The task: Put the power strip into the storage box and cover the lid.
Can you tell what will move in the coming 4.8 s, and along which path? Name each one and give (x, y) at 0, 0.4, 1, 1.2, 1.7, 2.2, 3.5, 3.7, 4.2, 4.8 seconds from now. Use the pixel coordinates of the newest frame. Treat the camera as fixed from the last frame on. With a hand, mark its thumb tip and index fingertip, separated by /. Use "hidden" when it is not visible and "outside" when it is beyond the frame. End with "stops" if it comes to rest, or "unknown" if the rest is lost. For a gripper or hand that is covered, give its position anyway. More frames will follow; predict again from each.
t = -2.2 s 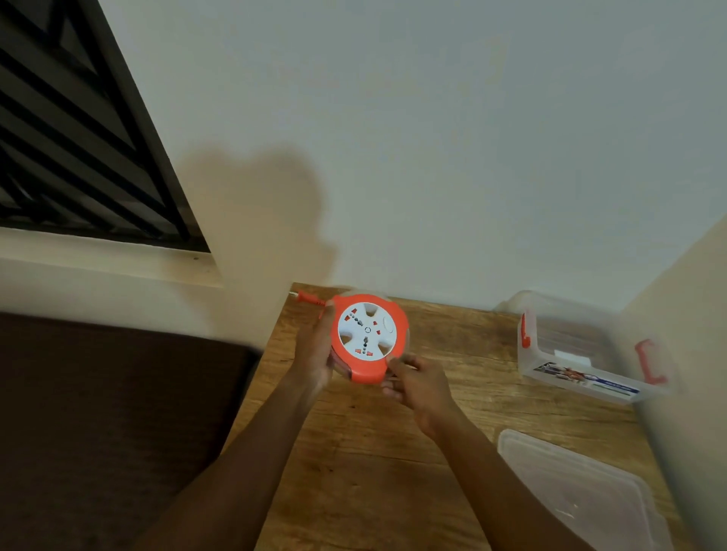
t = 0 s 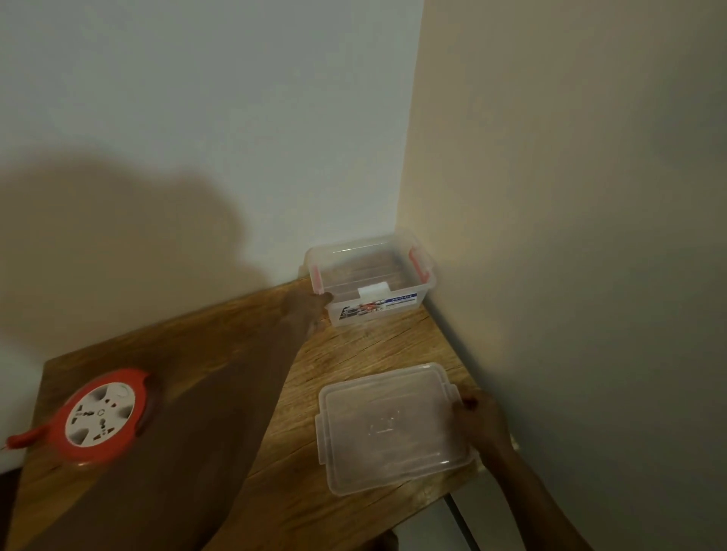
round red and white power strip reel: (100, 415) (100, 415) (100, 415) (100, 415) (100, 415) (100, 415) (105, 415) (93, 423) (94, 343) (235, 318)
clear plastic storage box with red latches: (370, 281) (315, 300) (220, 346) (228, 346) stops
clear plastic lid: (392, 427) (331, 437) (255, 453) (262, 446) (273, 460) (270, 454) stops
left hand: (332, 297)/(321, 296) (263, 317)/(257, 319) (161, 386)/(162, 382) (175, 386)/(174, 383) (176, 384)/(171, 380) (131, 394)/(141, 401) (81, 407)/(65, 413) (65, 408)/(53, 430) (50, 329)/(42, 360) (203, 309)/(202, 316)
right hand: (453, 401)/(447, 406) (396, 395)/(389, 407) (321, 422)/(315, 417) (328, 414)/(318, 412) (334, 402)/(331, 413) (360, 274)/(296, 272) (106, 427)/(146, 376) (100, 427)/(133, 384) (114, 332)/(139, 291) (250, 303)/(261, 274)

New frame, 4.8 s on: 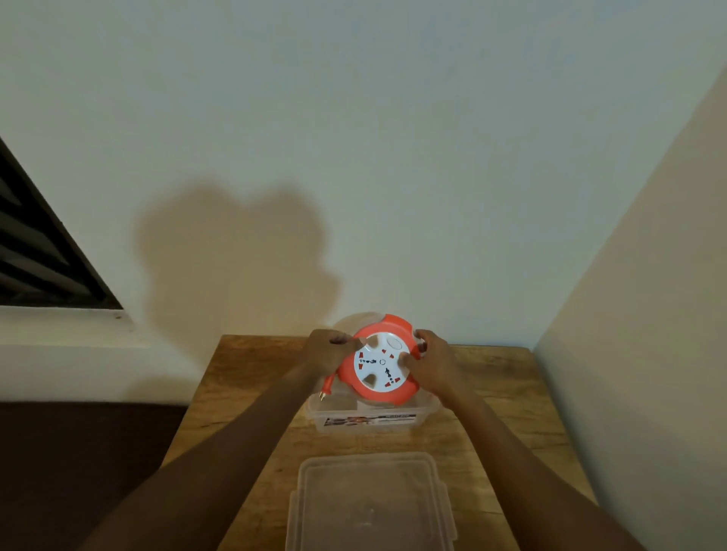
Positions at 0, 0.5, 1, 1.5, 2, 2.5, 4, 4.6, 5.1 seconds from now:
round red and white power strip reel: (382, 362) (376, 379) stops
clear plastic storage box with red latches: (373, 406) (373, 406) (373, 406) (373, 406) (373, 406) (373, 406) (373, 406) (368, 389) (369, 388)
clear plastic lid: (369, 511) (369, 511) (369, 511) (369, 511) (370, 513) (379, 371) (369, 373) stops
left hand: (361, 344)/(359, 350) (354, 360)/(354, 367) (353, 365)/(354, 365) (304, 417)/(307, 416) (304, 488)/(298, 473) (288, 328)/(311, 337) (303, 385)/(303, 378) (297, 360)/(311, 382) (299, 356)/(308, 377)
right hand: (400, 354)/(415, 330) (392, 371)/(403, 361) (390, 376)/(402, 362) (439, 464)/(439, 456) (444, 506)/(437, 497) (470, 373)/(462, 363) (433, 393)/(437, 374) (423, 359)/(420, 366) (424, 365)/(423, 369)

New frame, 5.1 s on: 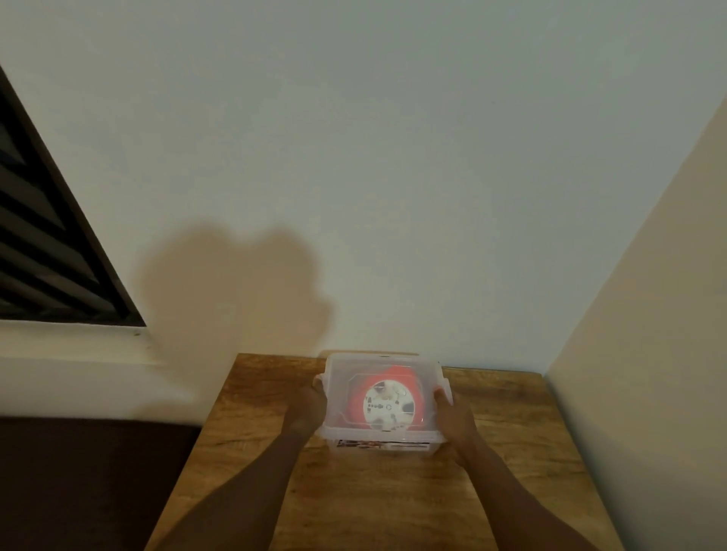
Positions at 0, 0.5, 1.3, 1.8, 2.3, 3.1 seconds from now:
round red and white power strip reel: (387, 404) (387, 404) (387, 404) (396, 407) (517, 404) (522, 386)
clear plastic storage box with red latches: (383, 410) (383, 412) (384, 414) (390, 411) (511, 410) (514, 387)
clear plastic lid: (383, 395) (384, 399) (385, 399) (391, 398) (514, 394) (517, 376)
left hand: (315, 376)/(322, 398) (315, 378)/(323, 402) (332, 391)/(322, 380) (332, 380)/(340, 396) (443, 382)/(454, 379) (463, 366)/(459, 353)
right hand: (437, 388)/(436, 392) (441, 392)/(444, 396) (445, 392)/(442, 390) (454, 394)/(447, 391) (584, 396)/(575, 389) (582, 375)/(575, 372)

